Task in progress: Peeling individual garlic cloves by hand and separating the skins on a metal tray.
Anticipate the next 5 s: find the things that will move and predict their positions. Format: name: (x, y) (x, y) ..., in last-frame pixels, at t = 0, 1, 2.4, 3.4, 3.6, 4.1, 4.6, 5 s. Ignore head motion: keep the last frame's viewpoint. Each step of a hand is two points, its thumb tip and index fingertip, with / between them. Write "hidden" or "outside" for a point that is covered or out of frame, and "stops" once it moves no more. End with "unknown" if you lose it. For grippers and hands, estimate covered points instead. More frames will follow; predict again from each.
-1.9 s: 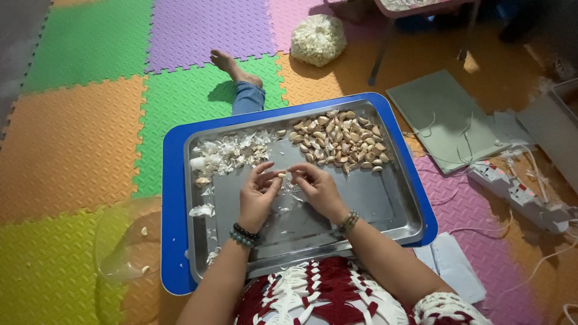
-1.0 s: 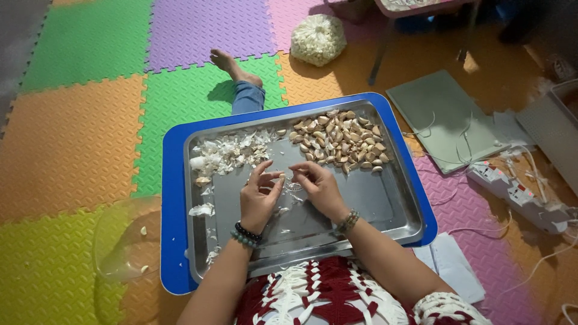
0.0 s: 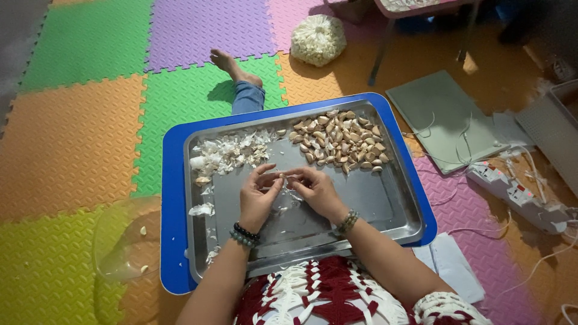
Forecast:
small garlic clove: (282, 176) hidden (149, 246) stops
garlic clove: hidden hidden (291, 164) (286, 170) (286, 171) (288, 172) (278, 165) (290, 175)
small black-handled knife: hidden (377, 178) (316, 197) (309, 181) (308, 177) (326, 184) hidden hidden
left hand: (284, 180)/(275, 164) (211, 155)/(207, 154) (298, 168)/(292, 159) (290, 174)/(286, 167) (290, 174)/(286, 168) (292, 177)/(287, 170) (279, 168)/(269, 156) (289, 178)/(292, 169)
right hand: (290, 183)/(283, 173) (325, 156)/(324, 154) (296, 160)/(296, 163) (289, 173)/(285, 167) (290, 172)/(286, 167) (292, 171)/(287, 167) (298, 167)/(292, 163) (295, 172)/(290, 164)

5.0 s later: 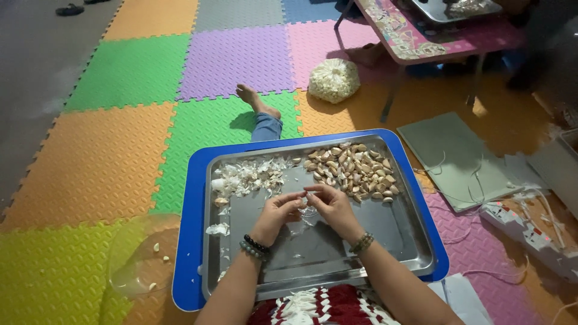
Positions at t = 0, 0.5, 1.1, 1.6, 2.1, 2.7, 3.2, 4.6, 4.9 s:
garlic clove: (303, 199) (297, 193) (300, 195) (299, 196) (301, 195) (325, 194) (310, 191) (302, 192) (291, 186)
left hand: (302, 201)/(306, 194) (301, 197)/(298, 188) (302, 199)/(299, 190) (305, 200)/(300, 194) (306, 200)/(302, 192) (327, 197)/(327, 192) (311, 194)/(311, 187) (303, 195)/(303, 190) (292, 189)/(292, 184)
right hand: (308, 196)/(304, 188) (308, 194)/(306, 189) (305, 198)/(301, 191) (305, 196)/(301, 194) (308, 197)/(303, 190) (338, 211)/(333, 204) (324, 194)/(321, 190) (312, 190)/(308, 188) (314, 190)/(309, 185)

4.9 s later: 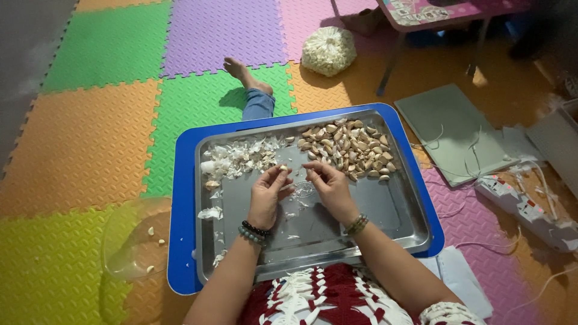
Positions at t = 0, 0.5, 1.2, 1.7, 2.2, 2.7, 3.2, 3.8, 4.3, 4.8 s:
garlic clove: (284, 168) (294, 173) (295, 176) (285, 170) (294, 173) (296, 175) (296, 175) (296, 176) (301, 175) (293, 171)
small black-handled knife: hidden (318, 185) (348, 200) (351, 203) (320, 184) (333, 194) (333, 194) (349, 202) (357, 209) hidden
left hand: (286, 171)/(286, 166) (296, 178)/(293, 172) (296, 180)/(296, 174) (287, 172)/(288, 165) (294, 176)/(295, 167) (296, 180)/(295, 172) (295, 180)/(295, 172) (295, 181)/(295, 174) (302, 180)/(301, 173) (294, 175)/(294, 169)

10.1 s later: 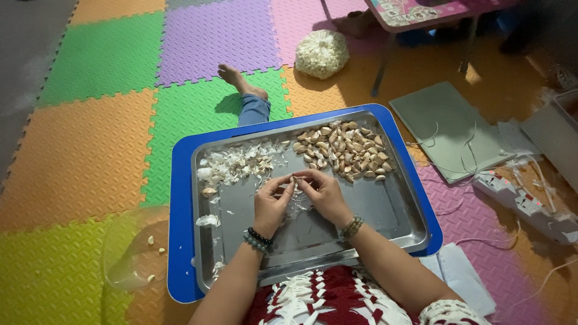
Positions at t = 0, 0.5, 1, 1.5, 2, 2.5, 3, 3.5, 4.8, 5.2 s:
garlic clove: (294, 181) (293, 181) (294, 180) (290, 177) (290, 178) (293, 179) (295, 178) (282, 174) (271, 162) (244, 178)
left hand: (294, 183)/(292, 174) (293, 184)/(291, 176) (297, 182)/(294, 177) (293, 179)/(289, 173) (295, 181)/(292, 178) (297, 182)/(293, 177) (297, 179)/(294, 174) (279, 174)/(279, 167) (266, 161)/(278, 166) (174, 163)/(174, 158)
right hand: (297, 180)/(292, 173) (297, 180)/(294, 174) (300, 179)/(295, 175) (296, 180)/(292, 173) (296, 180)/(291, 174) (298, 179)/(293, 174) (300, 176)/(295, 173) (297, 180)/(298, 175) (318, 173)/(313, 169) (347, 168)/(343, 163)

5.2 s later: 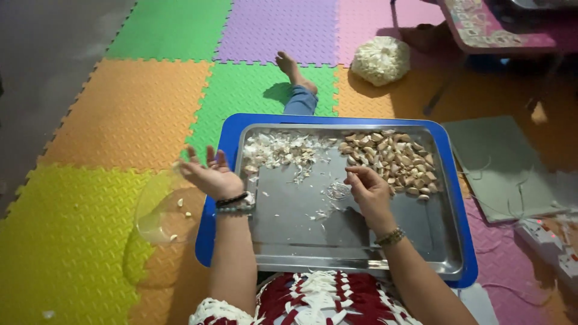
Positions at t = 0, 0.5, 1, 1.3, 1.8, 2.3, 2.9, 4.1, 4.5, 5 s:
garlic clove: (248, 180) (211, 199) (170, 221) stops
garlic clove: hidden hidden (305, 191) (298, 192) (300, 189) (288, 179) (295, 182) (299, 184) (289, 177) (296, 182)
small black-handled knife: hidden hidden (362, 188) (352, 197) (330, 196) (318, 186) hidden hidden (309, 191) (318, 190)
left hand: (180, 163)/(180, 158) (243, 160)/(247, 163) (293, 183)/(293, 183) (287, 185)/(289, 177) (297, 189)/(298, 183) (290, 180)/(291, 176) (292, 183)/(296, 178) (298, 184)/(298, 180) (288, 180)/(291, 174) (297, 186)/(296, 178)
right hand: (351, 173)/(347, 169) (336, 165)/(335, 157) (318, 178)/(316, 176) (298, 193)/(301, 187) (298, 193)/(297, 181) (308, 183)/(301, 173) (301, 183)/(296, 174) (304, 183)/(300, 179) (307, 178)/(297, 177) (299, 183)/(297, 176)

